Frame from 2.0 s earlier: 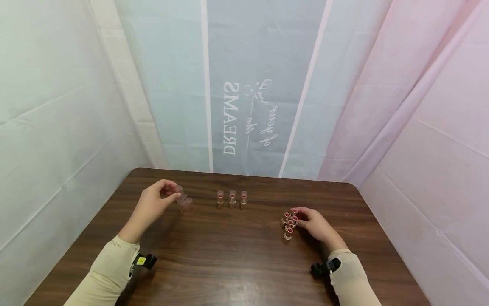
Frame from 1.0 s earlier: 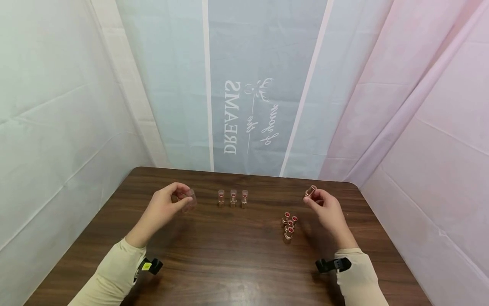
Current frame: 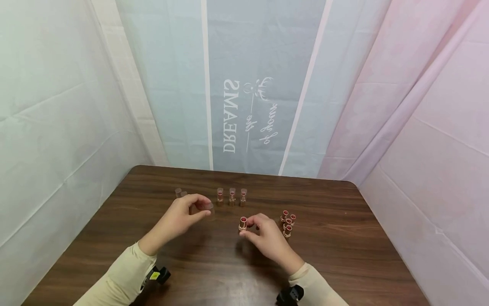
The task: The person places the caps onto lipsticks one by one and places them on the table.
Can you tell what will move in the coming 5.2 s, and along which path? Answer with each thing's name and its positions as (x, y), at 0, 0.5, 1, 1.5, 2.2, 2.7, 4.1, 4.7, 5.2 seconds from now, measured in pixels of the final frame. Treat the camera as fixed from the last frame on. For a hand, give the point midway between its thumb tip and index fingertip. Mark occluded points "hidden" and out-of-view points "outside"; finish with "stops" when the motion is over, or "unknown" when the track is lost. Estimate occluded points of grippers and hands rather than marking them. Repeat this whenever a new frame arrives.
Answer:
rose-gold lipstick tube: (243, 224) (242, 224) (243, 226) (242, 225) (241, 225) (246, 223) (255, 195) stops
clear lipstick cap: (209, 209) (232, 206) (243, 212) (243, 216) (241, 218) (247, 216) (255, 189) stops
left hand: (213, 211) (235, 209) (246, 214) (246, 218) (244, 221) (224, 220) (206, 210) (200, 206) (200, 206)
right hand: (245, 234) (244, 233) (243, 233) (244, 231) (242, 233) (245, 231) (256, 200) (256, 203) (259, 187)

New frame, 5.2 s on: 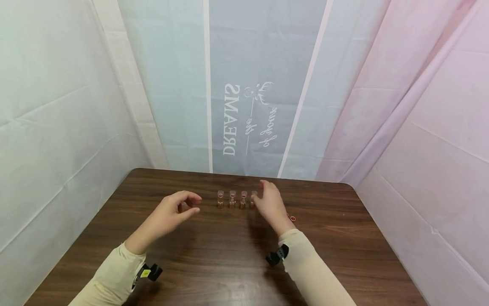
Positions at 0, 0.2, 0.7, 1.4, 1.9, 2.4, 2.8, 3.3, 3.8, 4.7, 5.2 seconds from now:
rose-gold lipstick tube: (293, 220) (293, 220) (293, 220) (293, 220) (293, 220) (293, 220) (293, 220) (293, 222) (292, 223) (298, 205) (276, 203)
clear lipstick cap: (180, 195) (180, 195) (180, 195) (180, 195) (180, 195) (180, 194) (180, 194) (179, 194) (177, 189) (206, 195) (217, 202)
left hand: (202, 208) (205, 210) (209, 214) (191, 198) (176, 192) (180, 195) (181, 196) (180, 196) (177, 189) (206, 195) (219, 204)
right hand: (260, 189) (261, 193) (270, 207) (280, 203) (292, 197) (301, 200) (299, 215) (296, 229) (295, 230) (299, 214) (276, 210)

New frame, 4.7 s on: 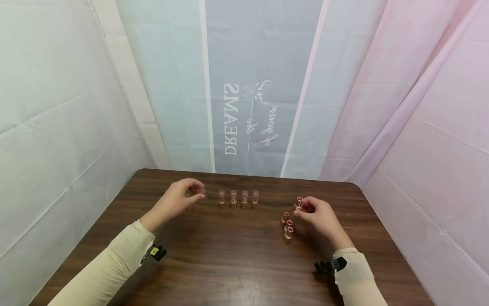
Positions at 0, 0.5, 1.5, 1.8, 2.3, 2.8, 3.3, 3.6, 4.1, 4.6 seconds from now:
rose-gold lipstick tube: (299, 204) (274, 202) (245, 227) (245, 228) (245, 228) (244, 229) (243, 229) (246, 225) (245, 226) (238, 213)
clear lipstick cap: (203, 194) (214, 201) (244, 211) (245, 215) (246, 220) (244, 222) (243, 222) (247, 217) (246, 219) (240, 207)
left hand: (206, 194) (218, 203) (247, 213) (250, 217) (250, 223) (250, 225) (241, 228) (230, 226) (214, 216) (203, 205)
right hand: (301, 213) (275, 209) (247, 236) (247, 236) (247, 235) (245, 237) (244, 238) (246, 235) (246, 235) (238, 224)

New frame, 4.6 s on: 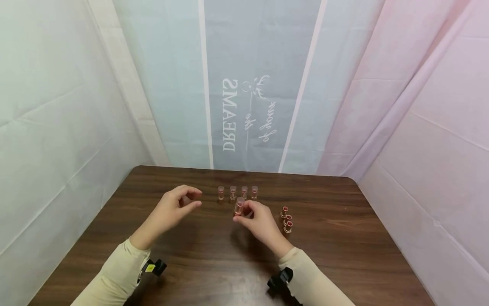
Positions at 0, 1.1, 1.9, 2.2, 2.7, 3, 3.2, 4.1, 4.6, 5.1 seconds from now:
rose-gold lipstick tube: (238, 209) (220, 206) stops
rose-gold lipstick tube: (288, 228) (288, 228) (288, 228) (288, 228) (288, 228) (288, 228) (288, 228) (288, 228) (297, 222) (284, 193)
clear lipstick cap: (240, 202) (220, 200) stops
clear lipstick cap: (185, 201) (185, 201) (185, 201) (185, 201) (185, 201) (184, 199) (184, 197) (186, 191) (188, 192) (196, 197)
left hand: (204, 201) (184, 192) (183, 195) (185, 199) (185, 201) (184, 201) (183, 198) (188, 190) (192, 192) (200, 198)
right hand: (239, 219) (220, 213) (224, 207) (244, 201) (284, 206) (294, 213) (294, 218) (291, 236) (303, 232) (287, 205)

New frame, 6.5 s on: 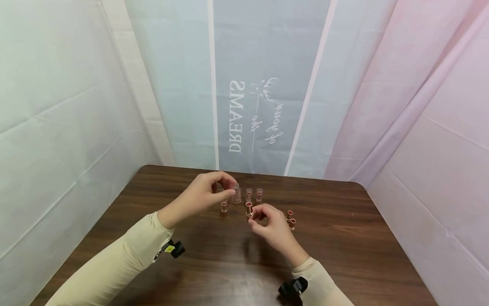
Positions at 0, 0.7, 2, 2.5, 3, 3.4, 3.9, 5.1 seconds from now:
rose-gold lipstick tube: (249, 210) (248, 210) (245, 212) (241, 203) (240, 203) (238, 205) stops
clear lipstick cap: (236, 194) (248, 197) (247, 204) (242, 196) (240, 197) (238, 199) stops
left hand: (239, 191) (251, 200) (250, 207) (233, 201) (202, 197) (190, 194) (190, 193) (193, 195)
right hand: (253, 221) (250, 219) (246, 222) (241, 210) (241, 210) (240, 213) (239, 214) (292, 210)

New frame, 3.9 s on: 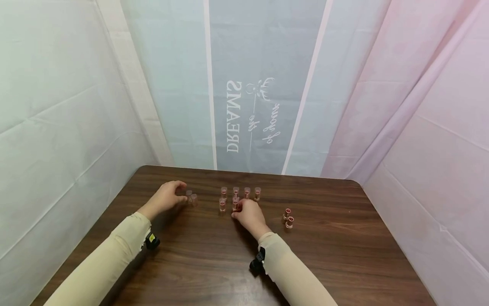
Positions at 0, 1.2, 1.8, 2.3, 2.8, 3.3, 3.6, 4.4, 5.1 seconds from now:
rose-gold lipstick tube: (290, 223) (290, 223) (290, 223) (290, 224) (292, 223) (299, 196) (271, 195) (238, 210) (235, 213)
clear lipstick cap: (189, 195) (190, 194) (186, 192) (188, 190) (194, 192) (198, 202) (205, 210) (220, 202) (235, 199)
left hand: (188, 193) (192, 195) (187, 191) (190, 189) (196, 192) (202, 202) (208, 209) (222, 201) (237, 199)
right hand: (237, 214) (289, 209) (294, 230) (294, 232) (297, 231) (301, 205) (273, 203) (240, 221) (236, 223)

